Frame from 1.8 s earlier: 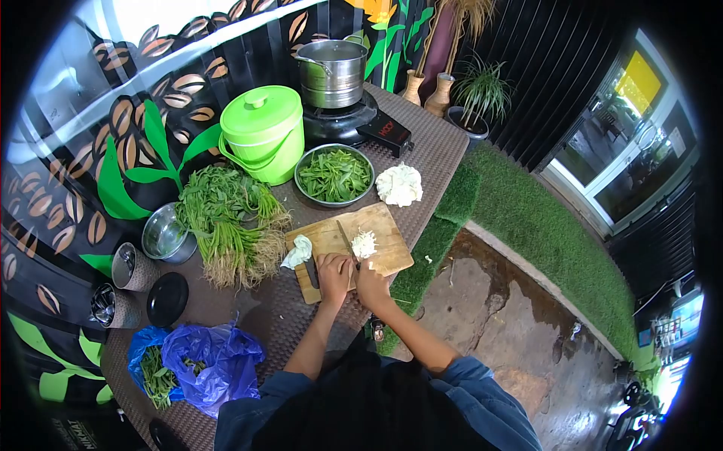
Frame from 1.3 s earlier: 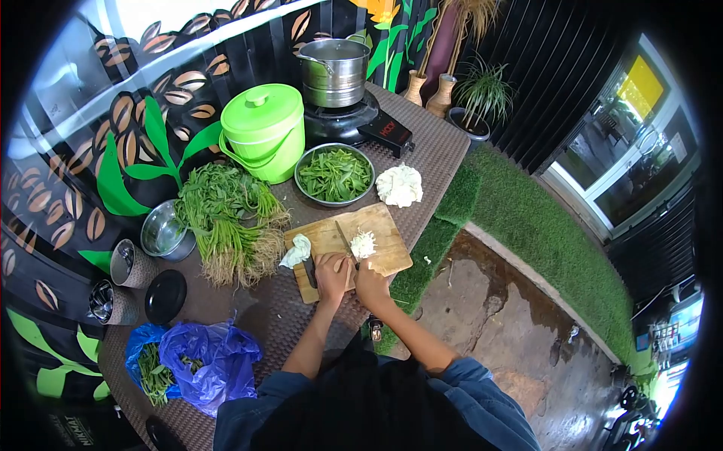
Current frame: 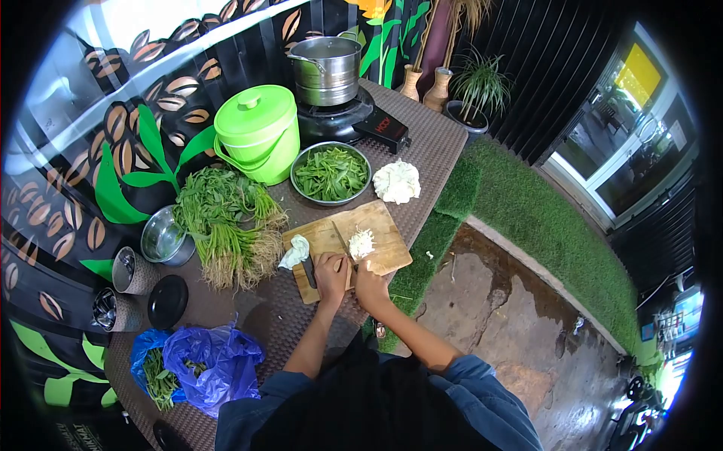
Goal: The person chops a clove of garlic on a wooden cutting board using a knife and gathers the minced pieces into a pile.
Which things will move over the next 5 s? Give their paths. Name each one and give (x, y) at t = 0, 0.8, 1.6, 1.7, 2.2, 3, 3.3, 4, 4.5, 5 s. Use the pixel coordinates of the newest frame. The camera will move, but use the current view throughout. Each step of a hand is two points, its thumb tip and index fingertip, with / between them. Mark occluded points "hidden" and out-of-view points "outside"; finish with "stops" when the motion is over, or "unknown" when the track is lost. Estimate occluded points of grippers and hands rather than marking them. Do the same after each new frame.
kitchen knife with black handle: (346, 248) (350, 245) (353, 244) (354, 246) (351, 246) (367, 235) (360, 243) (353, 245) stops
left hand: (345, 255)/(343, 254) (349, 255)/(346, 252) (349, 259)/(348, 255) (349, 259)/(349, 254) (349, 258)/(348, 255) (357, 253)/(353, 244) (346, 252)/(342, 245) (348, 260)/(347, 254) stops
right hand: (360, 271)/(366, 265) (362, 267)/(371, 261) (370, 262)/(376, 256) (369, 267)/(376, 260) (362, 267)/(371, 262) (377, 258)/(385, 257) (369, 264)/(378, 261) (365, 265)/(374, 259) (364, 265)/(374, 258) (363, 270)/(372, 266)

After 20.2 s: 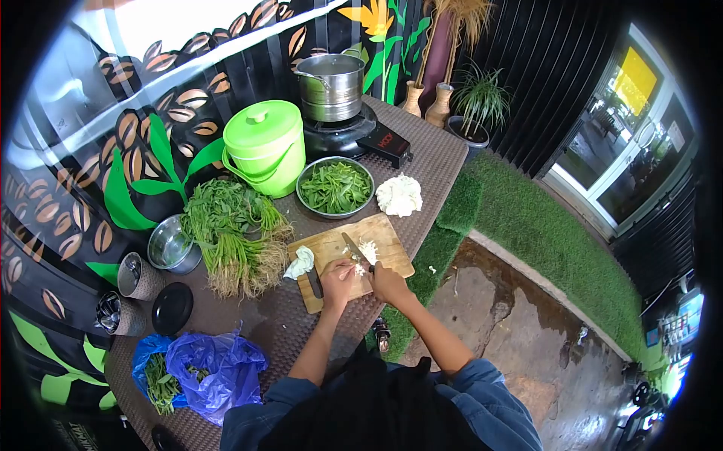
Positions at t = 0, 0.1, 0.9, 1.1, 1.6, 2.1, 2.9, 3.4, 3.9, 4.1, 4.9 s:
kitchen knife with black handle: (359, 255) (359, 255) (357, 256) (354, 255) (354, 252) (354, 258) (355, 257) (352, 255) (387, 239) (369, 247) (368, 246)
right hand: (369, 272)/(380, 268) (367, 276)/(378, 271) (364, 273)/(375, 271) (360, 275)/(372, 272) (362, 271)/(373, 267) (364, 280)/(372, 276) (364, 277)/(373, 273) (363, 276)/(371, 272) (393, 253)/(400, 253) (379, 261)/(387, 258) (371, 267)/(382, 263)

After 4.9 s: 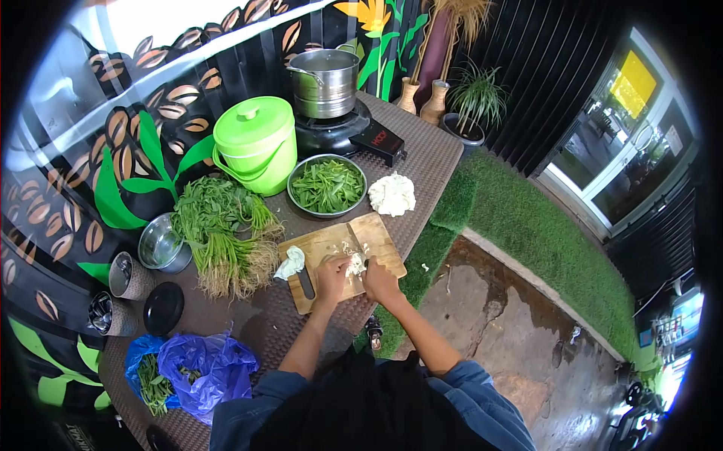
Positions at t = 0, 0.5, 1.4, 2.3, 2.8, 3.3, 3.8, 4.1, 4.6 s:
right hand: (362, 269)/(374, 264) (364, 263)/(374, 262) (360, 266)/(371, 261) (359, 270)/(370, 268) (358, 273)/(369, 272) (358, 273)/(368, 271) (357, 269)/(369, 266) (349, 280)/(362, 278) (354, 275)/(367, 270)

